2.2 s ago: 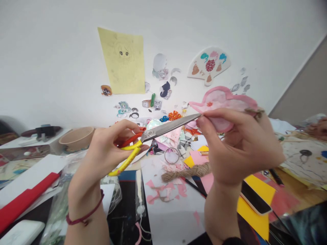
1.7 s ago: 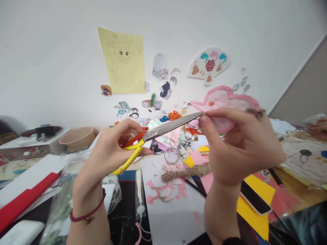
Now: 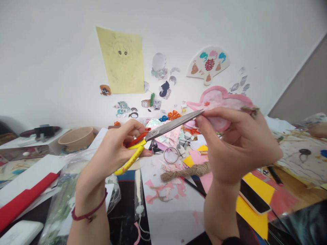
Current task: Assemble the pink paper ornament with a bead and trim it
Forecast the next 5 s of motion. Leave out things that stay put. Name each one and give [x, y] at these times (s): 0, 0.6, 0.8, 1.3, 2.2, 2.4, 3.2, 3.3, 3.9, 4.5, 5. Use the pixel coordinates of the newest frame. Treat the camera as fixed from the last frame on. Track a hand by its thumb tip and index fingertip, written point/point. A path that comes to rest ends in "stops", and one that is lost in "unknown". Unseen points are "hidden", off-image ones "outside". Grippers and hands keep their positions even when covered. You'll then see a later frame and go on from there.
scissors with red and yellow handles: hidden [141, 120] [139, 108] [154, 117] [131, 112] [132, 111] [127, 112] [128, 113] [133, 113] [135, 115] [139, 116]
pink paper ornament with bead and twine: [220, 104] [213, 106] [201, 109] [182, 114] [156, 135] [159, 134] [162, 132] [163, 135] [165, 137] [165, 134] [164, 133]
right hand: [203, 113]/[204, 111] [198, 114]/[200, 114] [189, 116]/[189, 118] [174, 123]/[175, 121] [146, 141]/[153, 121] [153, 135]/[150, 121] [159, 130]/[152, 127] [161, 130]/[153, 130] [180, 121]/[176, 125] [164, 129]/[156, 130] [166, 128]/[159, 130]

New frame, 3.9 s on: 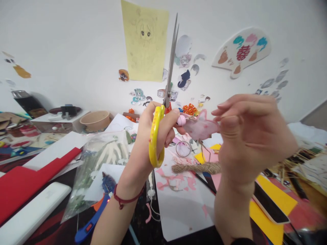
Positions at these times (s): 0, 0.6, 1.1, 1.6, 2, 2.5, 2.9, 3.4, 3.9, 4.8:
scissors with red and yellow handles: [167, 97] [171, 99] [177, 100] [175, 100] [176, 98] [175, 99] [183, 102] stops
pink paper ornament with bead and twine: [201, 127] [204, 124] [203, 123] [196, 121] [194, 121] [203, 126] [209, 129] [212, 132] [210, 132] [208, 134]
left hand: [191, 105]/[168, 116] [193, 104]/[168, 113] [197, 107]/[171, 112] [195, 109]/[171, 113] [192, 107]/[170, 112] [192, 108]/[170, 110] [200, 113]/[176, 114] [206, 116]/[181, 115] [204, 117]/[180, 114] [200, 118]/[179, 114]
right hand: [228, 111]/[222, 114] [198, 119]/[195, 119] [201, 119]/[198, 119] [200, 126]/[190, 127] [196, 126]/[189, 128] [199, 120]/[202, 104] [192, 128]/[208, 93] [197, 129]/[207, 95] [196, 130]/[207, 97] [195, 128]/[205, 99]

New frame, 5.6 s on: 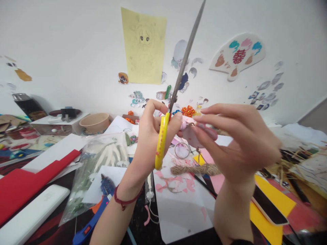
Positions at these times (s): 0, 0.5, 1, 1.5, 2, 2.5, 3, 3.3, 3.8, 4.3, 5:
scissors with red and yellow handles: [172, 103] [170, 103] [171, 102] [165, 102] [166, 101] [170, 102] [180, 106] [186, 106] [179, 118] [175, 125] [170, 127]
pink paper ornament with bead and twine: [198, 132] [189, 129] [184, 126] [191, 133] [195, 134] [206, 122] [211, 119] [230, 112] [270, 109] [274, 116] [272, 119]
left hand: [191, 112]/[168, 116] [187, 109]/[165, 116] [179, 112]/[164, 117] [183, 109]/[163, 115] [183, 110]/[166, 114] [187, 111]/[167, 116] [192, 114]/[176, 119] [193, 124]/[172, 115] [187, 133]/[170, 118] [182, 140]/[164, 125] [173, 140]/[161, 129]
right hand: [194, 126]/[194, 120] [188, 129]/[183, 127] [185, 131]/[180, 136] [219, 118]/[212, 122] [202, 117]/[197, 115] [188, 124]/[191, 119] [188, 123]/[194, 117] [201, 115]/[204, 111] [230, 114]/[226, 106] [228, 123]/[246, 122] [227, 129]/[242, 126]

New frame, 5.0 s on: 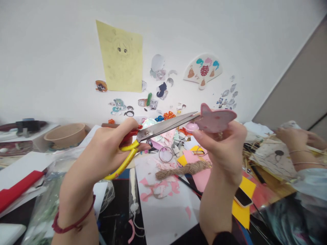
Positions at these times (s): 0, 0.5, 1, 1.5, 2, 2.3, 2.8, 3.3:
scissors with red and yellow handles: [146, 133] [146, 133] [138, 124] [141, 124] [158, 128] [158, 129] [153, 129] [153, 132]
pink paper ornament with bead and twine: [214, 120] [213, 119] [213, 118] [216, 118] [213, 118] [215, 118] [208, 121] [205, 121]
left hand: [149, 145]/[138, 135] [148, 146]/[138, 137] [141, 135]/[126, 128] [148, 139]/[130, 124] [165, 137]/[146, 123] [158, 136]/[144, 123] [155, 138]/[142, 124] [149, 135]/[138, 130]
right hand: [189, 130]/[197, 127] [190, 128]/[197, 125] [189, 128]/[195, 125] [192, 128]/[198, 124] [192, 127]/[196, 128] [193, 129]/[198, 130] [193, 133]/[199, 139] [198, 127]/[202, 144]

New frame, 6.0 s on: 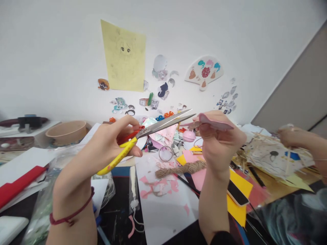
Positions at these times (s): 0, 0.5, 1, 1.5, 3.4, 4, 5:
scissors with red and yellow handles: [145, 131] [145, 137] [146, 140] [146, 142] [162, 120] [138, 112] [143, 115]
pink paper ornament with bead and twine: [215, 122] [210, 121] [211, 126] [212, 127] [175, 131] [161, 122] [167, 131]
left hand: [141, 146]/[137, 135] [139, 148]/[140, 139] [141, 155]/[139, 145] [139, 154]/[138, 149] [175, 133]/[154, 126] [160, 121]/[136, 118] unknown
right hand: [199, 122]/[200, 119] [197, 122]/[197, 117] [197, 126]/[198, 123] [197, 125]/[199, 126] unknown

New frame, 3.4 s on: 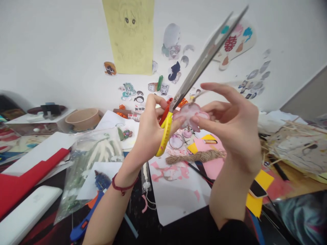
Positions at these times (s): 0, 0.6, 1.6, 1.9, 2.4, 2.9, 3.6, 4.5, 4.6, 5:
scissors with red and yellow handles: [175, 102] [147, 92] [153, 96] [154, 97] [149, 97] [147, 96] [152, 97] [141, 100] [139, 100] [153, 105]
pink paper ornament with bead and twine: [191, 116] [175, 105] [182, 116] [188, 117] [182, 107] [175, 104] [175, 108] [167, 108] [168, 109] [162, 104]
left hand: [191, 118]/[165, 111] [175, 103]/[145, 100] unknown

